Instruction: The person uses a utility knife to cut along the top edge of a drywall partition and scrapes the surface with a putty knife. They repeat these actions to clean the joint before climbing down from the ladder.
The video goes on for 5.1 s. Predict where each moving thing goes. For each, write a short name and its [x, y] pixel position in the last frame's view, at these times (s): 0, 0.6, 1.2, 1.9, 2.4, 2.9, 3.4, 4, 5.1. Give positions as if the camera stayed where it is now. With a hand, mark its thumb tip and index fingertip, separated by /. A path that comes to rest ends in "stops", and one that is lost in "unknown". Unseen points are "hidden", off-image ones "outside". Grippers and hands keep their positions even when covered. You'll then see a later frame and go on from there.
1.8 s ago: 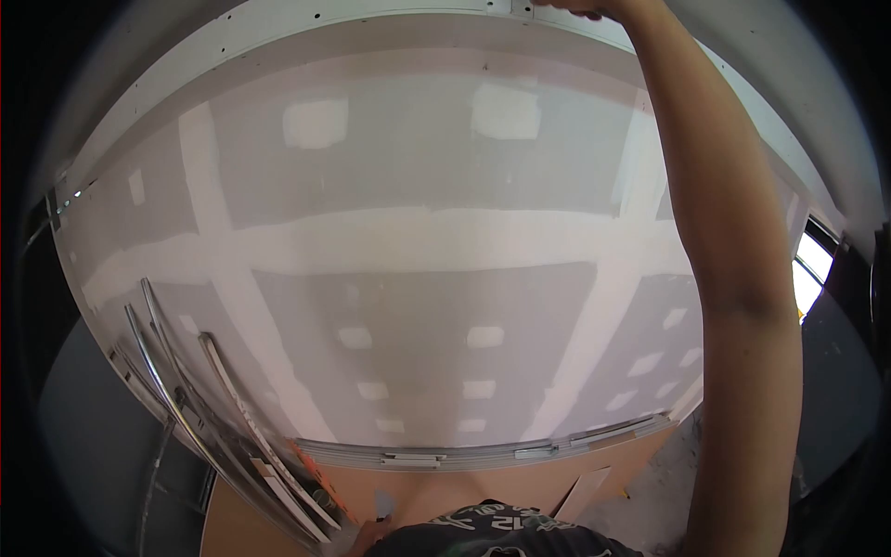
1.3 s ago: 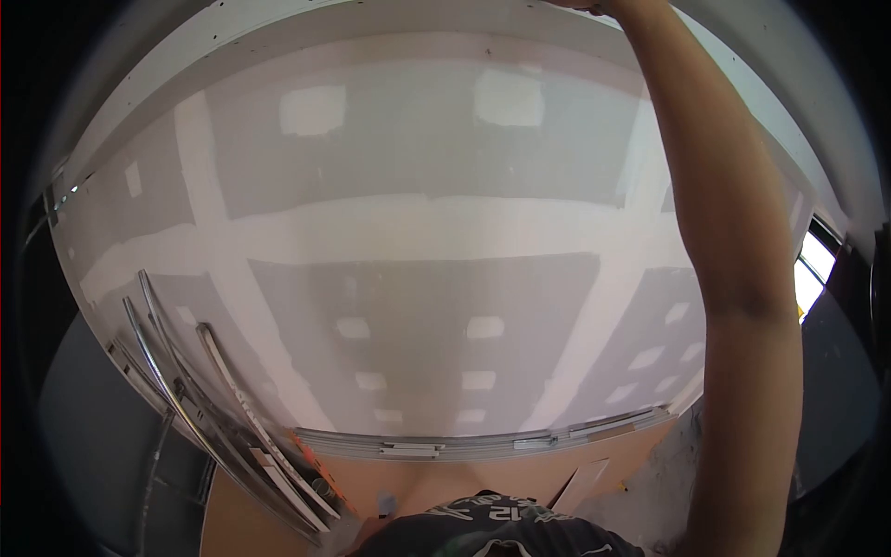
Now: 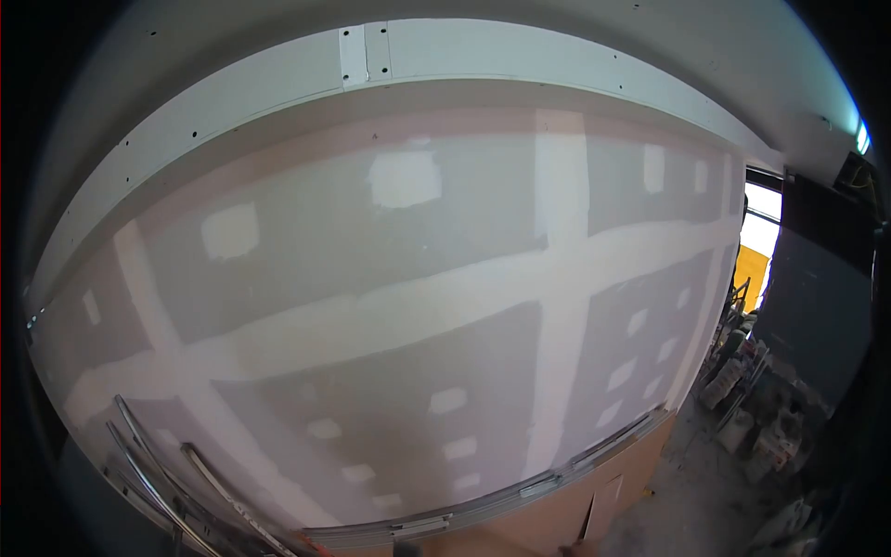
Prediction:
silver and black utility knife: [492, 350] [556, 330] [414, 45] [408, 65] [423, 68] [425, 76] [432, 70] [430, 79] [422, 74]
putty knife with black and yellow handle: hidden [248, 389] [217, 73] [232, 69] [231, 69] [226, 70] [228, 70] [224, 80] [230, 77]

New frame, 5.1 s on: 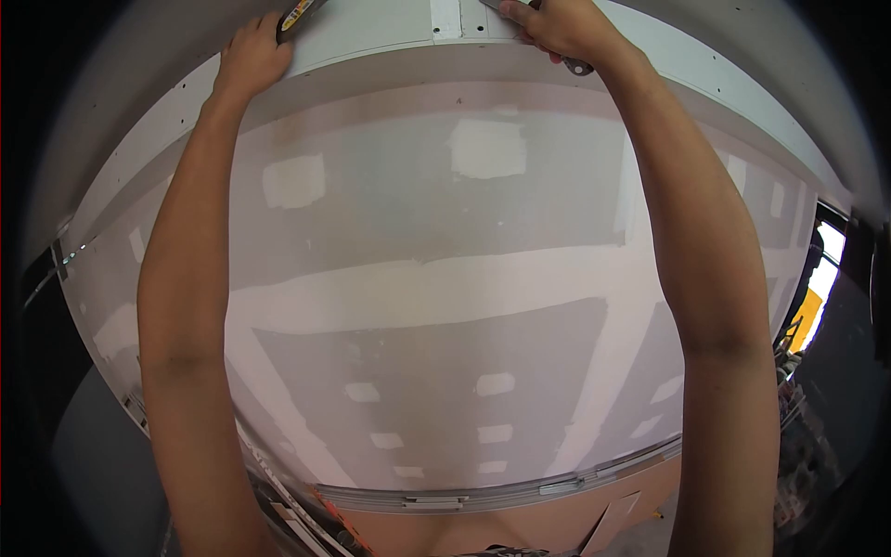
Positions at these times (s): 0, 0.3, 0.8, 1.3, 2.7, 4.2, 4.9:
silver and black utility knife: [537, 31] [536, 35] [524, 43] [547, 43] [544, 44] [568, 62] [582, 66]
putty knife with black and yellow handle: [295, 17] [295, 16] [296, 12] [291, 20] [291, 15] [282, 32] [282, 41]
right hand: [508, 3]/outside [510, 10]/[510, 2] [512, 18]/[505, 9] [508, 2]/outside [520, 22]/[519, 13] [532, 40]/[520, 25] [532, 43]/[517, 34]

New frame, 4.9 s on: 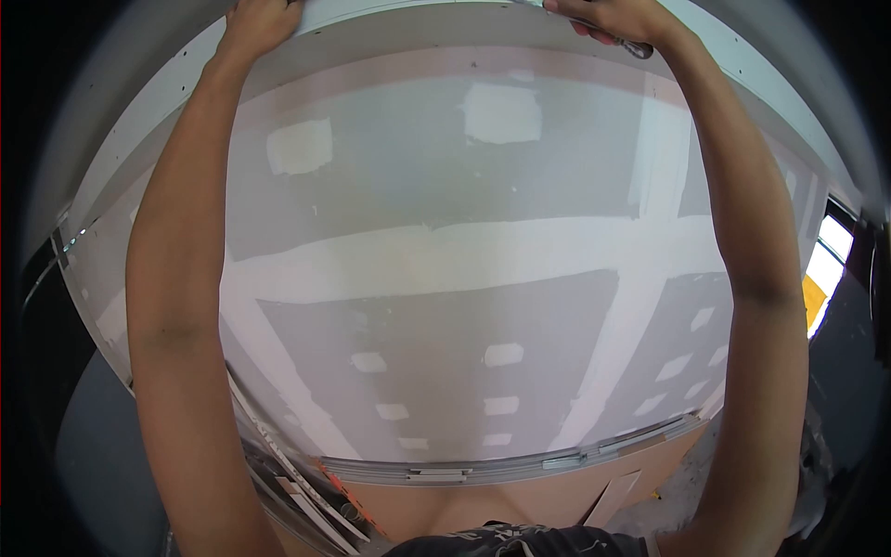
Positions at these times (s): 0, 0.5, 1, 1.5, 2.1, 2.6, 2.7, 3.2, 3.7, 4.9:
silver and black utility knife: [599, 29] [609, 54] [509, 35] [502, 30] [565, 46] [534, 36] [536, 38] [533, 35] [541, 35] [558, 34]
right hand: [550, 5]/outside [594, 11]/outside [500, 39]/[490, 16] [506, 39]/[497, 18] [553, 36]/[547, 19] [526, 34]/[524, 19] [526, 36]/[526, 25] [527, 33]/[517, 16] [535, 33]/[524, 15] [543, 33]/[539, 21]

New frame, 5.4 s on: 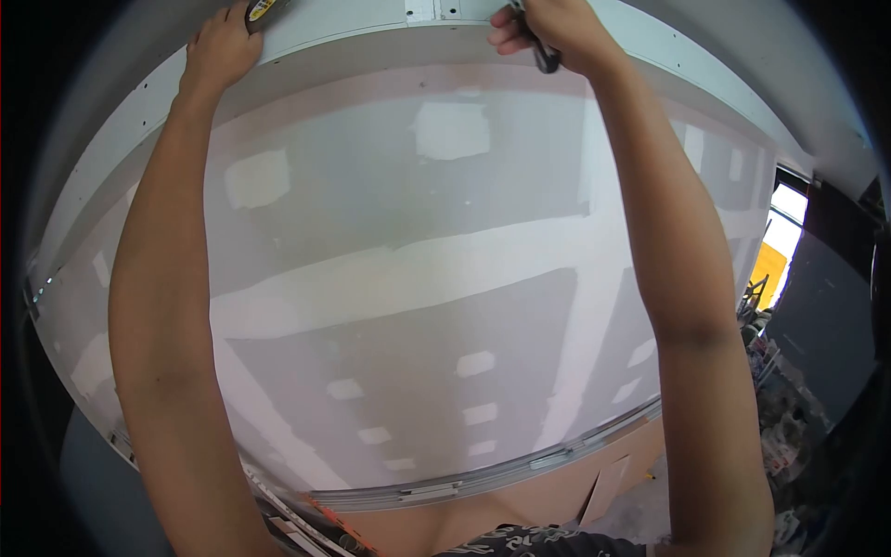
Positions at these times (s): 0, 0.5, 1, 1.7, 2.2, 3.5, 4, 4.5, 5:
silver and black utility knife: [533, 35] [507, 35] [511, 59] [511, 111] [668, 190] [520, 67] [485, 50] [485, 44] [521, 59]
left hand: [242, 29]/[239, 3] [243, 28]/[239, 2] [244, 29]/[240, 12] [247, 25]/[241, 10] [259, 23]/[248, 6] [249, 26]/[247, 2] stops
right hand: outside outside outside/[474, 4] [484, 33]/[476, 45] [629, 91]/[625, 105] [518, 83]/[531, 71] [482, 58]/[497, 50] [491, 56]/[509, 54] [502, 48]/[519, 48]

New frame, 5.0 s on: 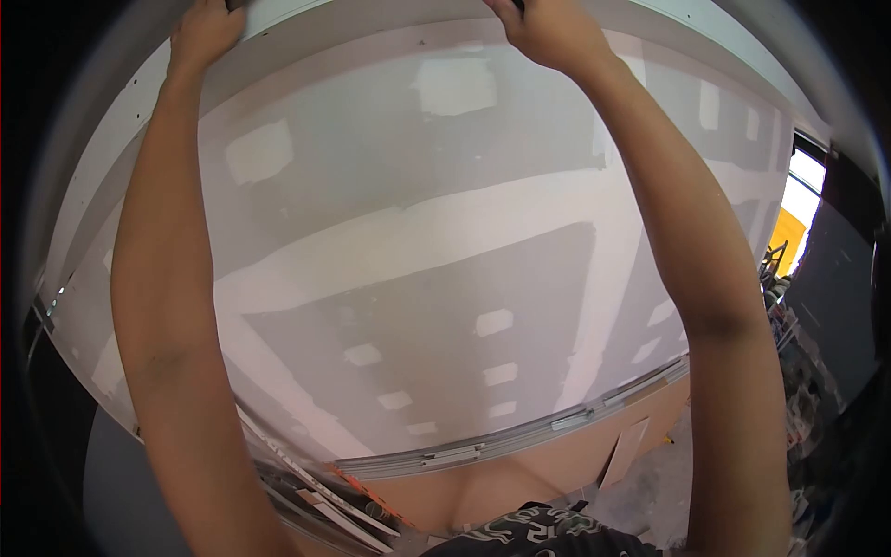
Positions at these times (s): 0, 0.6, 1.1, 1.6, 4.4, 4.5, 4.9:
silver and black utility knife: [518, 6] outside outside [494, 16] hidden hidden outside
putty knife with black and yellow handle: [235, 4] outside outside [236, 5] hidden outside outside

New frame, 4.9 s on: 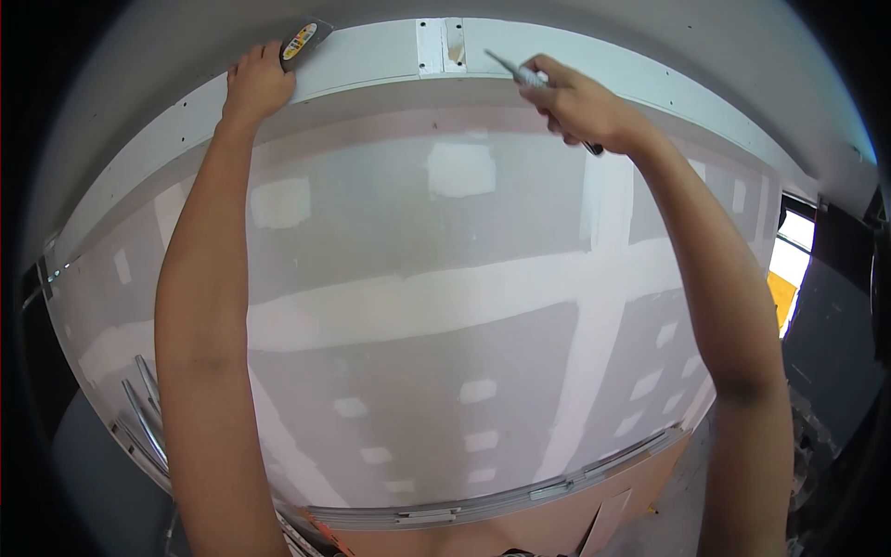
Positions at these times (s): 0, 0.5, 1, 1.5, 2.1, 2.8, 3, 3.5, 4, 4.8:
silver and black utility knife: [537, 86] [499, 40] [508, 51] [526, 66] [521, 64] [529, 66] [529, 69] [533, 66] [527, 73] [537, 68]
right hand: [524, 89]/[525, 87] [499, 23]/[497, 4] [479, 22]/[484, 19] [488, 32]/[491, 24] [490, 35]/[489, 21] [491, 31]/[493, 24] [496, 32]/[495, 23] [497, 35]/[496, 26] [501, 51]/[496, 40] [493, 30]/[490, 20]

